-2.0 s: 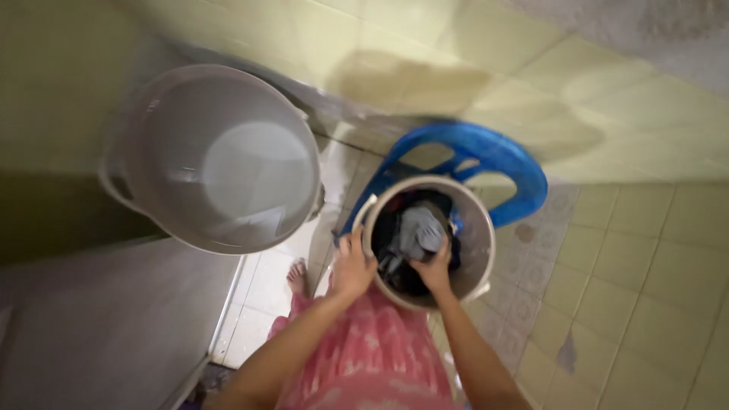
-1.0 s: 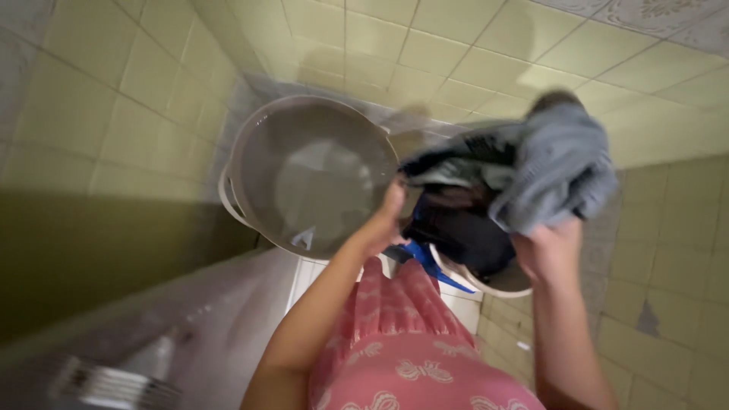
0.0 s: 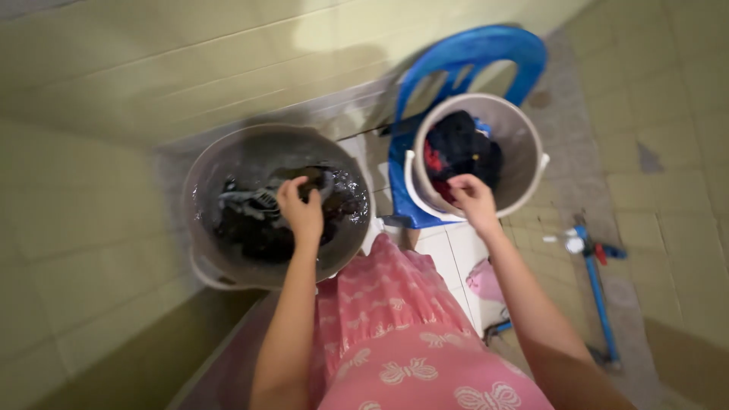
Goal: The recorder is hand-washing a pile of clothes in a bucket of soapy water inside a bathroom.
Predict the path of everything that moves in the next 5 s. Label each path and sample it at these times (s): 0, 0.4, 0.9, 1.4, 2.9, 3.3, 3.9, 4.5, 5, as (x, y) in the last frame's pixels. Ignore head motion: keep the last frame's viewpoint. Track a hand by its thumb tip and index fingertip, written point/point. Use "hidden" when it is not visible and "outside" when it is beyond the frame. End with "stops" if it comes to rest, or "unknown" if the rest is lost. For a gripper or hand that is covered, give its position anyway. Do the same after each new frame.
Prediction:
black and yellow clothes bundle: (467, 150) (482, 150) (467, 156) (402, 182) (222, 199) stops
black, maroon and blue clothes bundle: hidden hidden hidden hidden (466, 168) (475, 153) (252, 183) (278, 209) (278, 209)
red, pink and multicolored clothes bundle: hidden hidden hidden hidden hidden hidden (434, 165) (434, 165) (464, 169)
left hand: (314, 192)/(303, 180) (428, 184)/(427, 171) (424, 192)/(423, 177) (326, 162)/(337, 147) (470, 161)/(442, 144) (462, 170)/(427, 143) (244, 216)/(204, 196) (417, 182)/(407, 158) (466, 163)/(426, 149)
right hand: (452, 189)/(449, 184) (500, 162)/(529, 127) (479, 157)/(485, 145) (407, 181)/(411, 162) (486, 152)/(482, 140) (509, 154)/(505, 133) (278, 188)/(275, 164) (461, 165)/(471, 152) (474, 157)/(474, 154)

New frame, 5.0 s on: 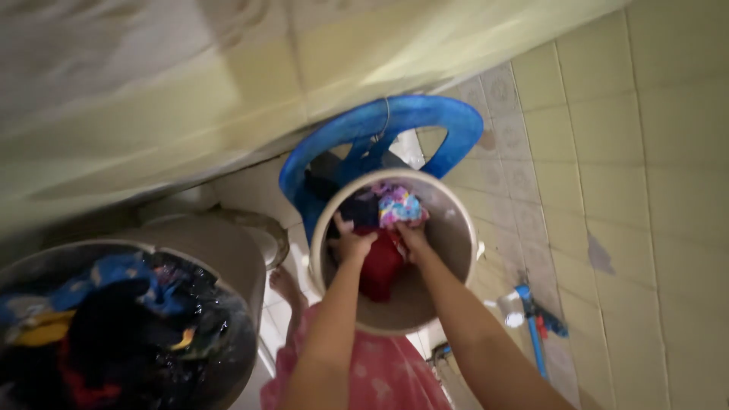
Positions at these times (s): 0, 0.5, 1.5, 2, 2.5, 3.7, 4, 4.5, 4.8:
small beige bucket: (394, 251) (394, 251) (394, 251) (394, 251) (394, 251) (394, 251) (394, 251) (354, 238) (356, 249)
red, pink and multicolored clothes bundle: (382, 233) (380, 239) outside outside outside (81, 282) (39, 330) stops
salmon pink garment: hidden (408, 231) (40, 304) (42, 336) stops
multicolored patterned garment: (399, 206) (401, 209) (9, 273) outside stops
beige bra: hidden hidden hidden (38, 351) hidden hidden (36, 332) (250, 350) (250, 350)
left hand: (380, 234)/(335, 211) (364, 262)/(350, 241) outside (150, 327)/(141, 308) (110, 330)/(100, 323) (140, 294)/(129, 287) (140, 341)/(141, 328) (204, 298)/(201, 281) (311, 266)/(310, 254)
right hand: (395, 219)/(398, 212) (405, 245)/(405, 238) (60, 349)/(46, 320) (343, 255)/(347, 247) (280, 254)/(274, 246) (112, 287)/(126, 275) (110, 287)/(85, 288) (371, 228)/(378, 206) (407, 262)/(410, 254)

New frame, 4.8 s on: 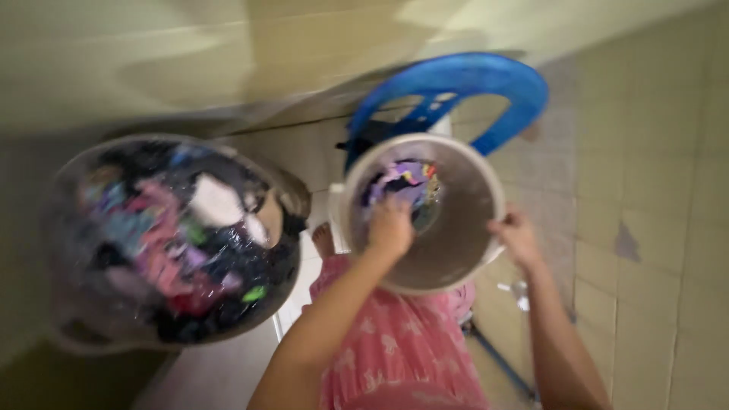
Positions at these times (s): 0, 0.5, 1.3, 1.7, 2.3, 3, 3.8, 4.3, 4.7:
small beige bucket: (424, 213) (448, 280) (455, 305) (487, 325) (517, 353) (522, 323) (502, 331) (429, 256) (455, 257)
lilac, yellow, brown and mint clothes bundle: (404, 191) (438, 249) (399, 272) (440, 281) (367, 180) stops
pale pink and black clothes: hidden hidden (397, 253) (427, 269) (491, 301) (390, 259) (379, 206) (363, 163) (363, 163)
left hand: (402, 216)/(402, 204) (474, 266)/(477, 242) (425, 299)/(428, 293) (478, 318)/(473, 308) (468, 290)/(476, 271) (417, 307)/(421, 293) (398, 231)/(413, 216) (384, 264)/(390, 249) (394, 261)/(401, 247)
right hand: (489, 225)/(491, 219) (504, 321)/(502, 323) (508, 344)/(504, 342) (510, 358)/(508, 361) (526, 393)/(521, 401) (535, 378)/(531, 383) (489, 346)/(487, 356) (419, 295)/(416, 304) (456, 266)/(444, 272)

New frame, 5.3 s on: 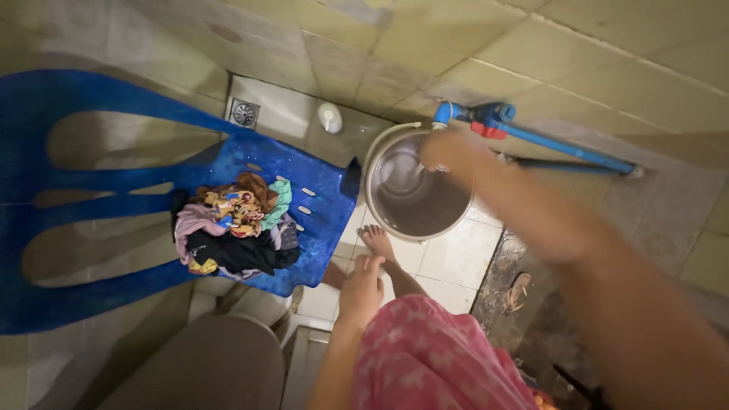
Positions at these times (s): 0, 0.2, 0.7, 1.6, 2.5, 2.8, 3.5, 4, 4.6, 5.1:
white flower-shaped tap knob: (441, 151) (446, 152) (510, 185) (510, 185) hidden hidden hidden hidden hidden hidden
left hand: (376, 277)/(379, 259) (373, 285)/(375, 267) (367, 302)/(367, 285) (197, 375)/(150, 390) outside outside outside outside (224, 352)/(226, 345) outside/(181, 393)
right hand: (419, 149)/(424, 156) (432, 143)/(440, 154) (500, 171)/(481, 154) (189, 352)/(158, 347) outside (172, 369)/(144, 385) outside outside (200, 370)/(182, 380) outside

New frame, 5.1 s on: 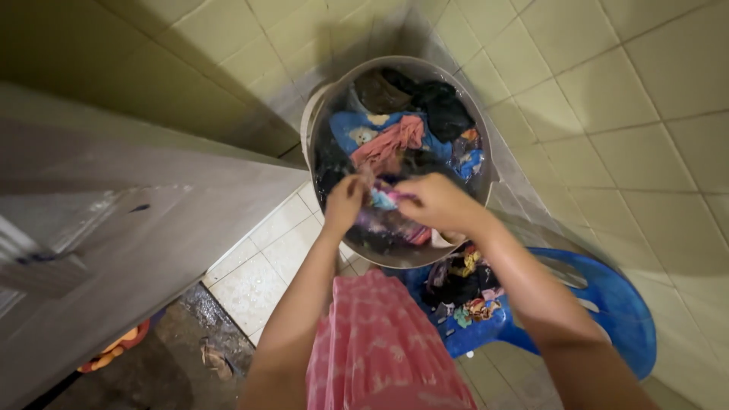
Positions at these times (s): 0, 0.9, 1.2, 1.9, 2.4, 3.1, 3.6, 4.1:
lilac, yellow, brown and mint clothes bundle: (464, 290) (464, 290) (464, 290) (464, 290) (464, 290) (464, 290) (464, 290) (481, 291)
salmon pink garment: (390, 141) (390, 141) (390, 141) (408, 180) (506, 138) (422, 147) (352, 171) (318, 142)
multicolored patterned garment: (385, 198) (453, 187) (426, 128) (464, 112) (532, 83) (429, 171) hidden hidden
left hand: (361, 181)/(361, 178) (419, 218)/(408, 203) (373, 190)/(370, 162) (370, 196)/(373, 185) (405, 118)/(436, 118) (389, 165)/(382, 143) (390, 207)/(384, 173) (476, 291)/(478, 277)
right hand: (400, 209)/(395, 202) (482, 154)/(488, 158) (439, 126)/(444, 114) (404, 181)/(405, 181) (613, 94)/(594, 98) (475, 121)/(472, 123) (403, 191)/(408, 171) (510, 315)/(526, 316)

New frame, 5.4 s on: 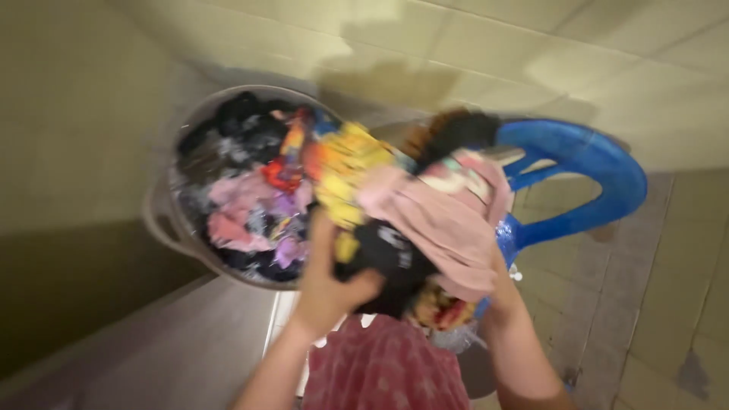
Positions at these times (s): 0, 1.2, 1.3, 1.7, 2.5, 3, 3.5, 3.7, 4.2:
lilac, yellow, brown and mint clothes bundle: (404, 222) (173, 138) (183, 137) hidden hidden hidden hidden hidden hidden
pale pink and black clothes: (439, 222) (203, 126) (203, 126) hidden hidden hidden hidden hidden hidden
grey-purple garment: hidden (194, 170) (158, 158) (193, 147) (129, 168) (129, 168) (129, 168) (129, 168) (206, 164)
small black cloth: (438, 169) (438, 169) (438, 169) (438, 169) (420, 159) (295, 117) stops
red-orange patterned garment: (290, 157) (290, 157) (290, 157) (290, 157) (290, 157) (343, 192) (291, 193) (261, 134) (342, 130)
left hand: (379, 274)/(347, 202) (244, 192)/(221, 145) (243, 189)/(228, 148) (236, 177)/(215, 148) (197, 225)/(195, 210) (186, 248)/(188, 232) (259, 242)/(248, 218) (297, 245)/(291, 216) (253, 201)/(253, 188)
right hand: (436, 225)/(424, 198) (256, 188)/(257, 153) (232, 179)/(231, 142) (412, 191)/(412, 186) (389, 162)/(396, 159) (328, 234)/(315, 202) (268, 194)/(282, 198) (220, 153)/(238, 149) (350, 147)/(342, 122)

